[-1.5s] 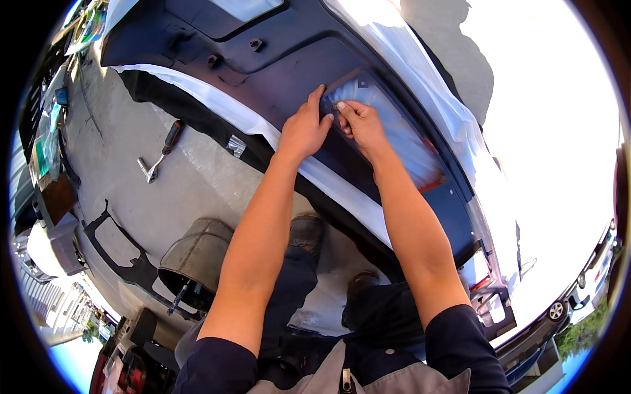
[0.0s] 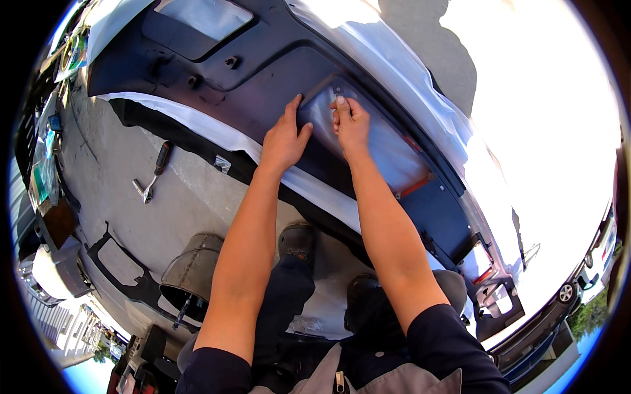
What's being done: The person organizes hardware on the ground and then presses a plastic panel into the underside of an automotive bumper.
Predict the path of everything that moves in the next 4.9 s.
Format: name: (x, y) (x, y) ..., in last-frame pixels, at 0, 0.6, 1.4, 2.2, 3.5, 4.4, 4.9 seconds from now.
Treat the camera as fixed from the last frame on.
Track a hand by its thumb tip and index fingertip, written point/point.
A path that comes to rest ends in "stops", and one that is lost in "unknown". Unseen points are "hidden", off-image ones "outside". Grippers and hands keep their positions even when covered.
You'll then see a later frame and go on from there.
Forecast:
small metal clip: (338, 97) (339, 96) (340, 99) (350, 116) (340, 100) stops
right hand: (338, 96)/(330, 107) (339, 97)/(335, 111) (339, 99)/(332, 113) (341, 118)/(344, 124) (341, 101)/(338, 99) (337, 97)/(333, 96) (337, 98)/(333, 98)

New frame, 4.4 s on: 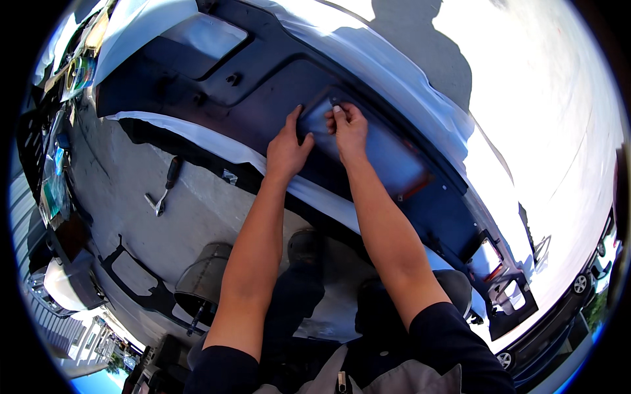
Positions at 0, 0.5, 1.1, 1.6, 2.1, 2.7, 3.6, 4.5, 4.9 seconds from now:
small metal clip: (335, 105) (335, 106) (337, 104) (336, 101) (341, 130) (341, 130) (337, 129) (323, 131) (316, 124)
left hand: (311, 137)/(297, 109) (310, 136)/(296, 107) (310, 137)/(295, 109) (311, 138)/(297, 109) (337, 111)/(329, 84) (329, 109)/(325, 90) (313, 137)/(307, 123) (317, 142)/(313, 125) (313, 142)/(290, 112)
right hand: (335, 106)/(332, 105) (335, 107)/(332, 107) (337, 105)/(334, 107) (337, 102)/(334, 104) (360, 140)/(359, 146) (357, 144)/(358, 151) (367, 121)/(342, 133) (326, 133)/(321, 134) (318, 124)/(316, 126)

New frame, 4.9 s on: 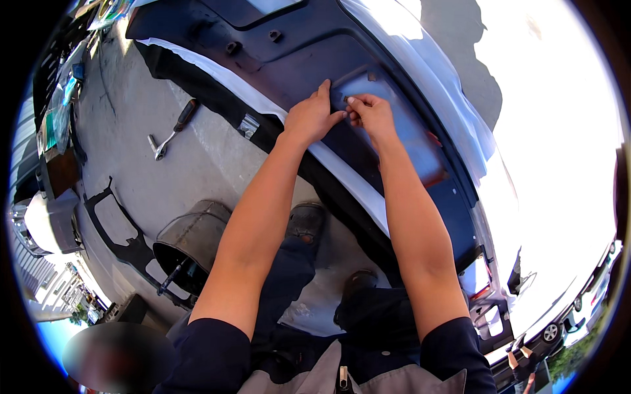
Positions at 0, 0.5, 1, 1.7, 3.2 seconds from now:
small metal clip: (346, 99) (343, 99) (347, 103) (376, 113) hidden
left hand: (340, 115)/(323, 82) (344, 119)/(327, 79) (346, 121)/(331, 80) (351, 99)/(330, 88) (357, 107)/(359, 100)
right hand: (349, 99)/(347, 101) (344, 98)/(346, 104) (346, 101)/(347, 106) (395, 139)/(389, 148) (390, 158)/(391, 158)

